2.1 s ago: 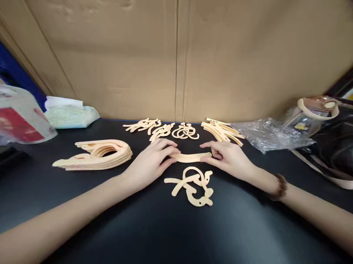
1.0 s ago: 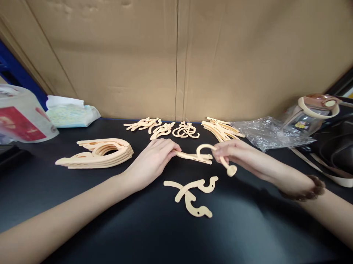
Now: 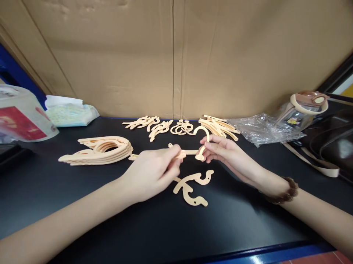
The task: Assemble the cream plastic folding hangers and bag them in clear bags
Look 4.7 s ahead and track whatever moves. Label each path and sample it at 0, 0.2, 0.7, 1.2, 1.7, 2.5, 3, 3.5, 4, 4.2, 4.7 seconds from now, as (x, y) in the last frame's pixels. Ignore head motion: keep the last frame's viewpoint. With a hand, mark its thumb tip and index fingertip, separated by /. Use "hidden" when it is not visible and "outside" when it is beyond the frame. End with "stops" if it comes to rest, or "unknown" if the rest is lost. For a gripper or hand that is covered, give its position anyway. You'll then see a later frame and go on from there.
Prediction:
cream plastic hanger hook: (206, 135) (206, 138) (199, 146) (196, 150) (201, 149) (168, 118) (188, 131) (194, 137) (190, 140) (190, 137) (193, 135)
cream curved hanger arm: (157, 155) (159, 161) (164, 165) (162, 166) (158, 162) (146, 151) (156, 155) (159, 156) (156, 156) stops
cream curved hanger arm: (188, 152) (188, 152) (188, 152) (188, 152) (188, 152) (192, 154) (197, 146) stops
left hand: (179, 160)/(175, 168) (189, 174)/(171, 177) (198, 183)/(177, 181) (194, 175)/(170, 183) (190, 169)/(175, 171) (168, 139)/(168, 141) (182, 151)/(184, 153) (184, 157)/(187, 159) (182, 157)/(181, 162) (181, 157)/(183, 158) (177, 152)/(187, 151)
right hand: (204, 144)/(200, 145) (203, 146)/(200, 145) (196, 154)/(194, 153) (191, 158)/(196, 159) (194, 160)/(200, 162) (205, 148)/(202, 149) (213, 139)/(210, 141) (220, 139)/(211, 144) (217, 140)/(211, 144) (214, 140)/(212, 143) (211, 141)/(212, 142)

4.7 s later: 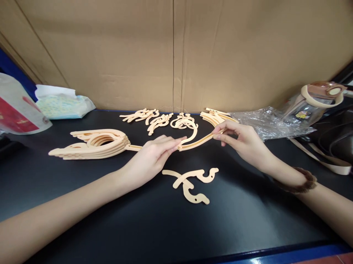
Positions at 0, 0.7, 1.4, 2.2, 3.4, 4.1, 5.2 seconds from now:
cream plastic hanger hook: (194, 128) (192, 129) (189, 89) (234, 111) (214, 116) (282, 125) (264, 124)
cream curved hanger arm: (153, 149) (151, 149) (172, 131) (191, 138) (184, 138) (201, 147) (204, 147)
cream curved hanger arm: (199, 142) (199, 143) (207, 123) (230, 144) (216, 143) (266, 167) hidden
cream notched hanger end piece: (195, 174) (195, 174) (195, 174) (195, 174) (195, 174) (195, 174) (168, 154)
left hand: (176, 147)/(187, 146) (176, 145)/(186, 140) (168, 138)/(172, 133) (172, 139)/(176, 134) (174, 140)/(173, 139) (186, 157)/(193, 145) (179, 152)/(172, 164)
right hand: (214, 135)/(214, 136) (211, 135)/(211, 136) (222, 123)/(224, 124) (206, 146)/(228, 148) (206, 145)/(209, 126) (208, 152)/(198, 137) (204, 151)/(199, 144)

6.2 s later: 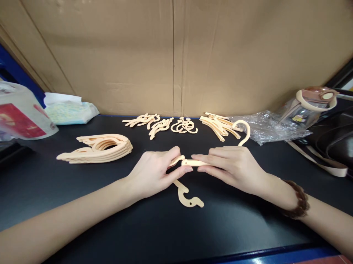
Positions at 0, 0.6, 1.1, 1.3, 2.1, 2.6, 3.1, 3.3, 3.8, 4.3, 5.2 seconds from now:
cream plastic hanger hook: (247, 128) (239, 131) (232, 138) (231, 138) (226, 118) hidden hidden hidden hidden (213, 128) (189, 152)
cream curved hanger arm: (199, 163) (197, 166) (197, 167) (197, 168) (205, 154) (206, 158) (199, 154) (199, 159) (199, 166) (195, 152) (177, 163)
cream curved hanger arm: hidden hidden (266, 169) (266, 169) (231, 145) (241, 147) (251, 149) (252, 150) (242, 154) (230, 149) (204, 170)
cream notched hanger end piece: (172, 163) (173, 167) (174, 170) (174, 171) (155, 146) (182, 135) (159, 135) (163, 146) (182, 160) (174, 142) (178, 144)
left hand: (189, 167)/(170, 169) (188, 169)/(173, 172) (186, 170)/(171, 176) (187, 172)/(171, 176) (170, 157)/(176, 158) (181, 174)/(207, 154) (181, 151)/(169, 115) (181, 157)/(178, 120) (187, 169)/(198, 148) (176, 150)/(185, 149) (171, 151)/(181, 151)
right hand: (201, 169)/(192, 157) (201, 172)/(193, 161) (200, 174)/(192, 163) (199, 174)/(192, 164) (212, 149)/(212, 139) (210, 152)/(207, 146) (209, 153)/(207, 144) (208, 153)/(203, 142) (205, 156)/(200, 127) (209, 148)/(208, 119) (198, 179)/(183, 171)

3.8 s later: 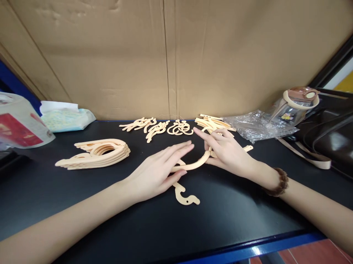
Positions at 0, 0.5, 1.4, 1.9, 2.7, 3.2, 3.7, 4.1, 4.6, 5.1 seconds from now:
cream plastic hanger hook: hidden (206, 130) (185, 153) (172, 151) (162, 151) (162, 152) (162, 150) (162, 148) (164, 149) (160, 149)
cream curved hanger arm: (194, 166) (190, 153) (173, 164) (160, 163) (147, 155) (146, 154) (146, 153) (147, 150) (148, 152) (144, 152)
cream curved hanger arm: (233, 153) (223, 149) (199, 169) (182, 170) (177, 171) (175, 175) (175, 172) (175, 174) (179, 182) (179, 180)
cream notched hanger end piece: (179, 161) (170, 144) (174, 146) (157, 142) (160, 144) (161, 143) (160, 141) (156, 138) (158, 140) (154, 140)
cream notched hanger end piece: (179, 191) (179, 191) (179, 191) (186, 203) (219, 186) (216, 171) (209, 178) (207, 181) (208, 186) (205, 185)
left hand: (183, 170)/(193, 149) (172, 152)/(181, 151) (168, 153)/(177, 152) (167, 149)/(165, 149) (187, 177)/(193, 169) (180, 179)/(191, 177) (187, 176)/(195, 168) (190, 180)/(198, 170) (195, 190)/(199, 185) (193, 184)/(192, 181)
right hand: (200, 156)/(194, 129) (204, 149)/(201, 121) (194, 178)/(180, 171) (198, 178)/(190, 184) (214, 171)/(214, 173) (201, 166)/(206, 175) (194, 171)/(198, 181) (195, 174)/(200, 187) (196, 181)/(207, 193) (192, 184)/(203, 188)

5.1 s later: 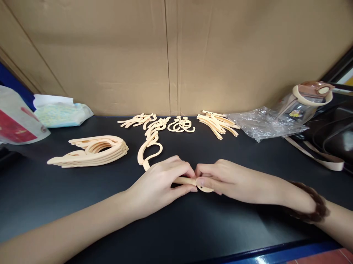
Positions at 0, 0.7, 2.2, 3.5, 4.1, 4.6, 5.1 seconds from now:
cream plastic hanger hook: (159, 147) (155, 155) (184, 160) (179, 160) (154, 170) (94, 138) hidden
cream curved hanger arm: (142, 150) (148, 157) (187, 156) (187, 152) (169, 160) (110, 131) hidden
cream curved hanger arm: (180, 180) (192, 179) (179, 172) (189, 170) (170, 179) (108, 148) hidden
cream notched hanger end piece: (153, 137) hidden (169, 145) hidden (147, 166) (83, 135) hidden
cream notched hanger end piece: (210, 188) (194, 150) (157, 156) (172, 174) (145, 180) (77, 150) hidden
left hand: (194, 185)/(193, 182) (187, 185)/(202, 171) (192, 187)/(197, 142) (191, 176)/(184, 156) (162, 183)/(165, 146) (102, 149)/(108, 133) (91, 152)/(100, 135)
right hand: (194, 187)/(205, 190) (212, 155)/(204, 156) (193, 189)/(192, 137) (203, 172)/(185, 155) (199, 172)/(196, 145) (200, 171)/(195, 149) (200, 171)/(195, 149)

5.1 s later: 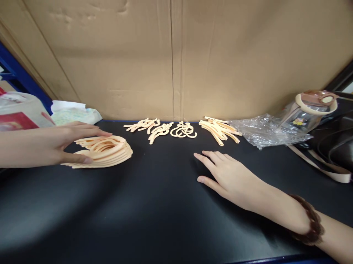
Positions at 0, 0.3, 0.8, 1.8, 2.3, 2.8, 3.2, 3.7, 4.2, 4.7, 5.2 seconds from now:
cream notched hanger end pieces, small bunch: (160, 131) (160, 131) (160, 131) (160, 131) (160, 131) (160, 131) (159, 129) (159, 129) (170, 143) (188, 166) (188, 180)
left hand: (100, 155)/(108, 138) (101, 155)/(109, 139) (141, 126)/(136, 110) (81, 157)/(107, 140) (108, 151)/(121, 124) unknown

